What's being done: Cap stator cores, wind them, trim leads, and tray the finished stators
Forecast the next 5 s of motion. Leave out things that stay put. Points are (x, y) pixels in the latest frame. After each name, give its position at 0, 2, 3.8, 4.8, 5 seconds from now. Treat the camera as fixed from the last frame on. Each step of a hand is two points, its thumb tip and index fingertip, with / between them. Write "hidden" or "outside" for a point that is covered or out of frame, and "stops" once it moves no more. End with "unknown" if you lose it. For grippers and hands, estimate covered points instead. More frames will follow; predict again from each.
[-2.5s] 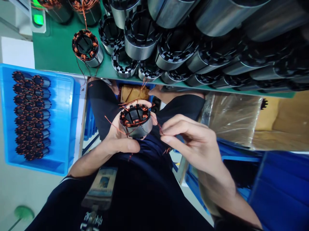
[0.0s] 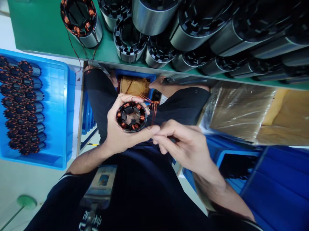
copper-wound steel stator: (132, 117) (141, 141) (155, 143) (153, 139) (151, 136)
left hand: (164, 144)/(143, 106) (166, 153)/(156, 130) (165, 163)/(162, 157) (163, 166)/(164, 136) (163, 169)/(162, 133)
right hand: (147, 135)/(153, 140) (157, 141)/(150, 140) (190, 152)/(189, 159) (201, 163)/(186, 130) (173, 147)/(170, 129)

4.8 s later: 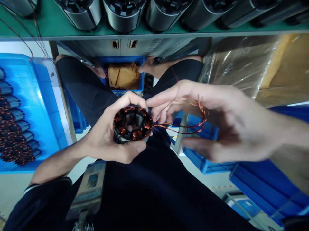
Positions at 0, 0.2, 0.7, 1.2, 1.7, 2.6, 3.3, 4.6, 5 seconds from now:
copper-wound steel stator: (133, 125) (130, 122) (123, 116) (127, 119) (127, 118) (120, 121) (127, 104) (133, 128) hidden
left hand: (148, 153)/(146, 119) (145, 158)/(144, 116) (153, 139)/(137, 102) (157, 132)/(141, 102) (159, 130)/(135, 104) (146, 124)/(136, 101) (148, 140)/(138, 92) (137, 126)/(140, 132) (139, 145)/(137, 152)
right hand: (181, 145)/(163, 105) (151, 130)/(148, 109) (157, 119)/(161, 117) (179, 105)/(186, 104) (183, 98)/(192, 101) (200, 80)/(226, 68) (161, 99)/(169, 89) (156, 82)/(157, 98) (149, 115)/(151, 157)

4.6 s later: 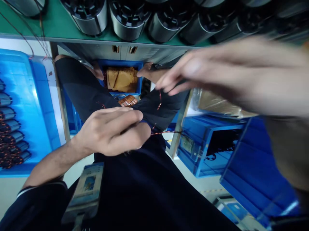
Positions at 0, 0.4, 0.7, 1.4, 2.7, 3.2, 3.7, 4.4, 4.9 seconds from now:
copper-wound steel stator: (133, 132) hidden hidden hidden (131, 133) (111, 131) (76, 126) (51, 116) (25, 118)
left hand: (136, 129)/(140, 135) (137, 148)/(135, 156) (140, 163)/(138, 177) (146, 157)/(142, 171) (138, 131)/(141, 126) unknown
right hand: (157, 88)/(156, 103) (148, 119)/(148, 161) (147, 110)/(145, 148) (156, 171)/(150, 160) (161, 90)/(176, 102) (141, 147)/(169, 148) (165, 128)/(165, 115) (85, 145)/(76, 143) (67, 166)/(47, 154)

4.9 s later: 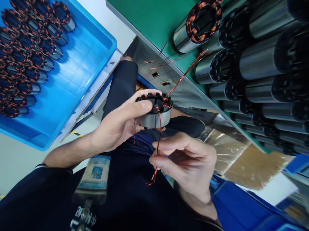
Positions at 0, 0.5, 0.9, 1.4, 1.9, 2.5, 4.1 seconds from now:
copper-wound steel stator: (154, 110) (122, 94) (101, 82) (88, 71) (145, 13) outside outside
copper-wound steel stator: hidden hidden hidden outside hidden (201, 130) hidden
right hand: (141, 161)/(156, 149) (136, 162)/(148, 138) (163, 80)/(161, 63) outside unknown

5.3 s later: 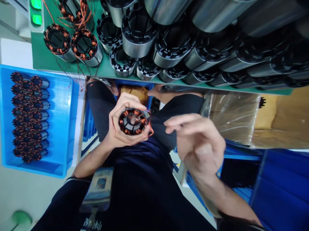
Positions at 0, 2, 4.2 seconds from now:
copper-wound steel stator: (132, 122) (141, 151) (153, 154)
left hand: (160, 136)/(146, 112) (156, 164)/(156, 139) (168, 151)/(166, 154)
right hand: (183, 139)/(161, 136) (160, 140)/(166, 140) (165, 148)/(186, 166)

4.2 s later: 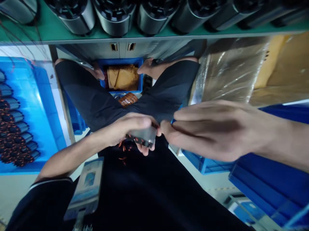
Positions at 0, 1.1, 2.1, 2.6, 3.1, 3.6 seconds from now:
copper-wound steel stator: (142, 136) (36, 119) outside outside outside outside
copper-wound steel stator: hidden hidden outside hidden (28, 116) (71, 112)
left hand: (159, 129)/(159, 133) (38, 119)/(31, 102) (13, 26)/outside outside (91, 126)/(41, 76) (136, 124)/(72, 76)
right hand: (154, 127)/(182, 143) (135, 96)/(125, 108) outside unknown

